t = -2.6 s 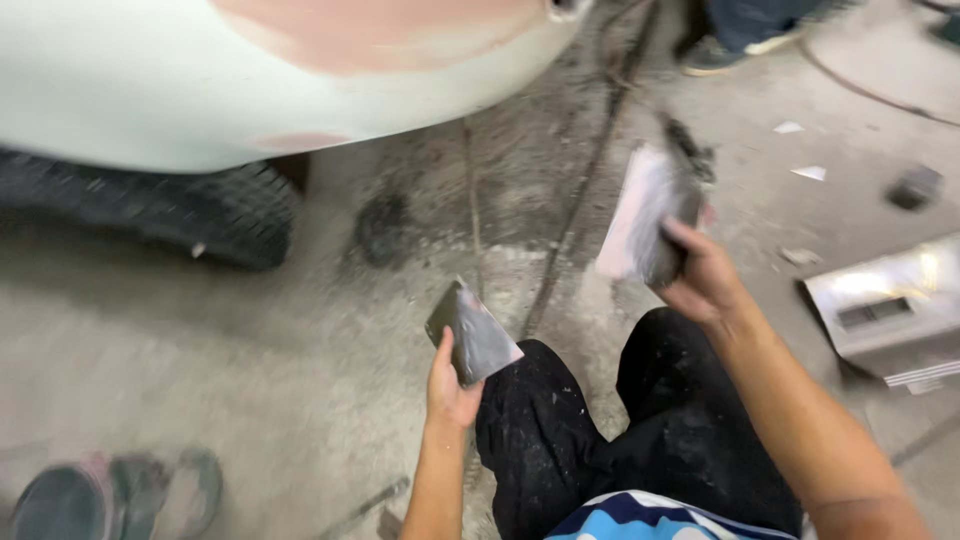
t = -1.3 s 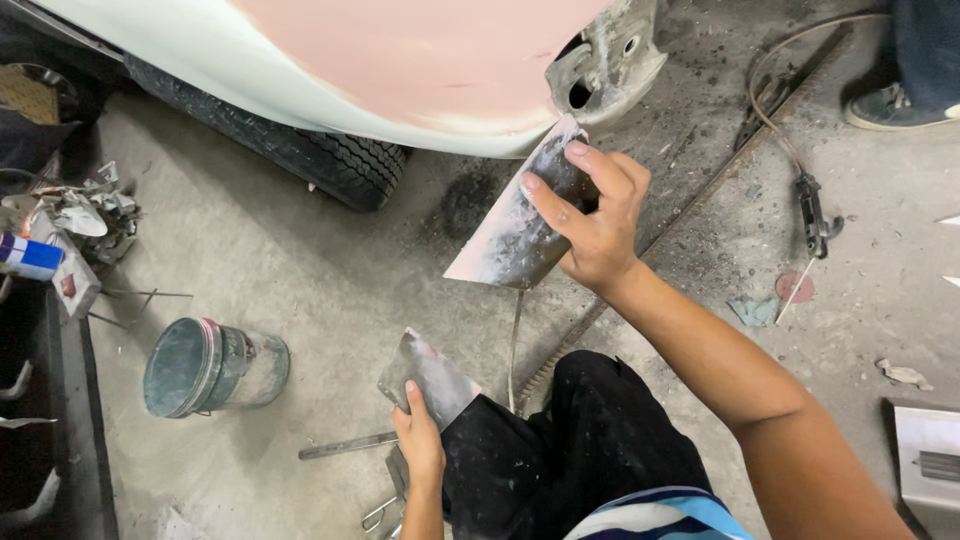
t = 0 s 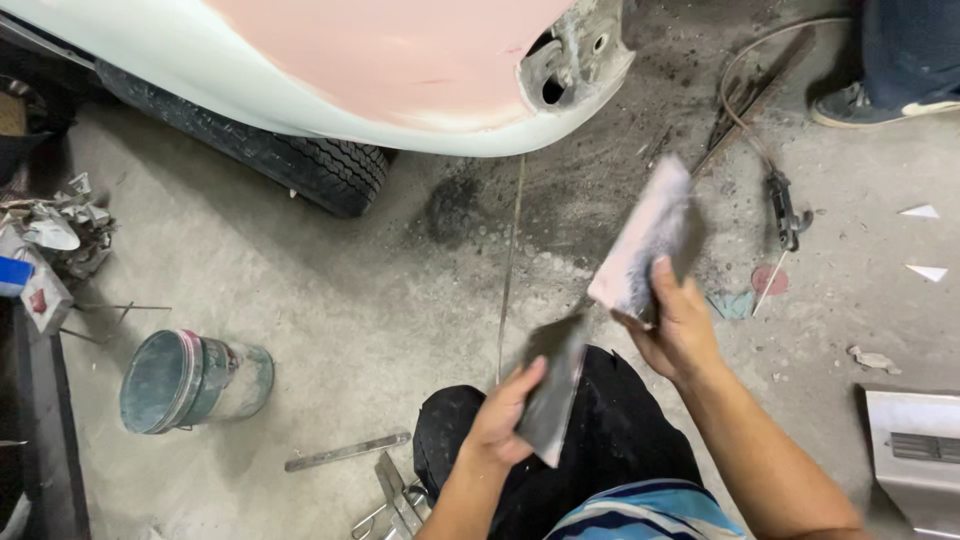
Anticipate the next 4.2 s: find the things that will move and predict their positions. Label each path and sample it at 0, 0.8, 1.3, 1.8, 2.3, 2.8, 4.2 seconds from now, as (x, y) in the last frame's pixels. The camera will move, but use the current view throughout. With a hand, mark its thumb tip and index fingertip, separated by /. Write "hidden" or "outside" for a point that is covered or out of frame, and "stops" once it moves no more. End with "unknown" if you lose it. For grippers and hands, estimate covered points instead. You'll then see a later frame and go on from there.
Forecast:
large metal spreader with pink filler: (648, 243) (602, 206) (486, 176) (576, 145) (567, 125) (580, 129) (450, 172)
small dark metal spreader: (552, 384) (483, 341) (490, 339) (487, 338) (486, 341) (488, 336) hidden
left hand: (531, 356)/(548, 352) (458, 334)/(472, 326) (470, 330)/(487, 323) (465, 331)/(484, 325) (464, 332)/(484, 327) (465, 328)/(484, 324) (475, 323)/(486, 316)
right hand: (662, 269)/(640, 259) (595, 258)/(575, 233) (486, 201)/(459, 179) (560, 179)/(544, 139) (570, 149)/(548, 105) (592, 155)/(564, 135) (426, 184)/(477, 123)

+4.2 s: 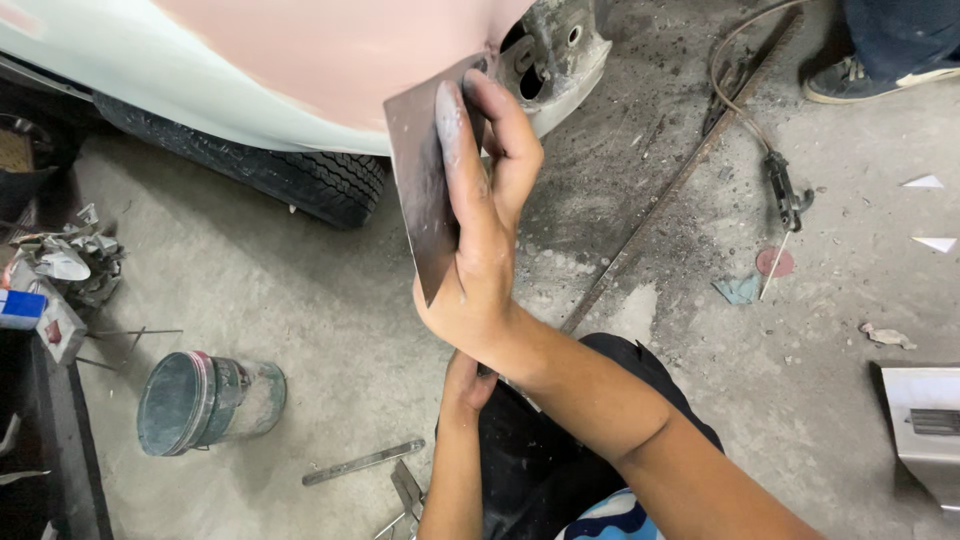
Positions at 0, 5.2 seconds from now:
left hand: (478, 323)/(489, 316) (485, 304)/(504, 300)

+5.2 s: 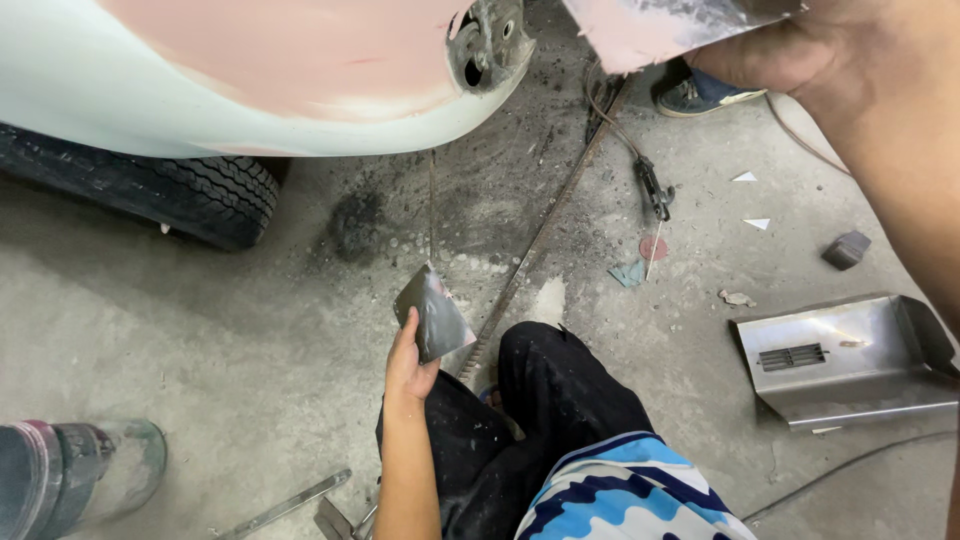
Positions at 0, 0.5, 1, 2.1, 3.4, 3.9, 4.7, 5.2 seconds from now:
large metal spreader with pink filler: hidden (605, 60) (616, 61) (635, 134) (426, 154) (429, 150) (579, 88) (550, 232)
small dark metal spreader: (434, 312) (436, 311) (439, 311) (436, 312) (429, 322) (426, 336) (432, 315) (493, 356)
left hand: (412, 309)/(429, 304) (414, 307)/(430, 300) (416, 307)/(433, 300) (414, 308)/(432, 300) (408, 313)/(424, 307) (409, 314)/(424, 306) (412, 311)/(429, 305) (482, 333)/(498, 340)

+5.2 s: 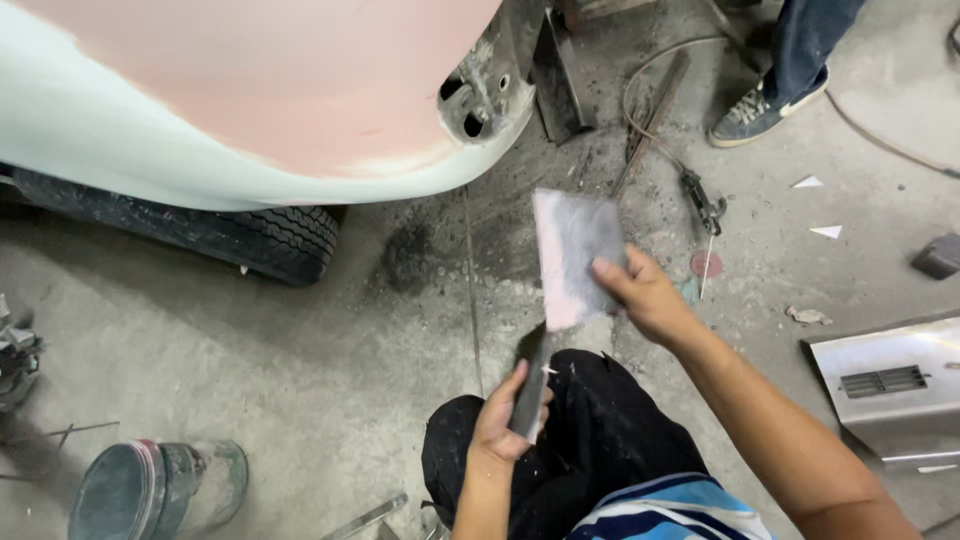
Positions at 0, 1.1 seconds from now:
large metal spreader with pink filler: (579, 258) outside
small dark metal spreader: (531, 382) (464, 368)
left hand: (519, 360)/(536, 367) (444, 363)/(464, 357)
right hand: (598, 262)/(587, 256) outside

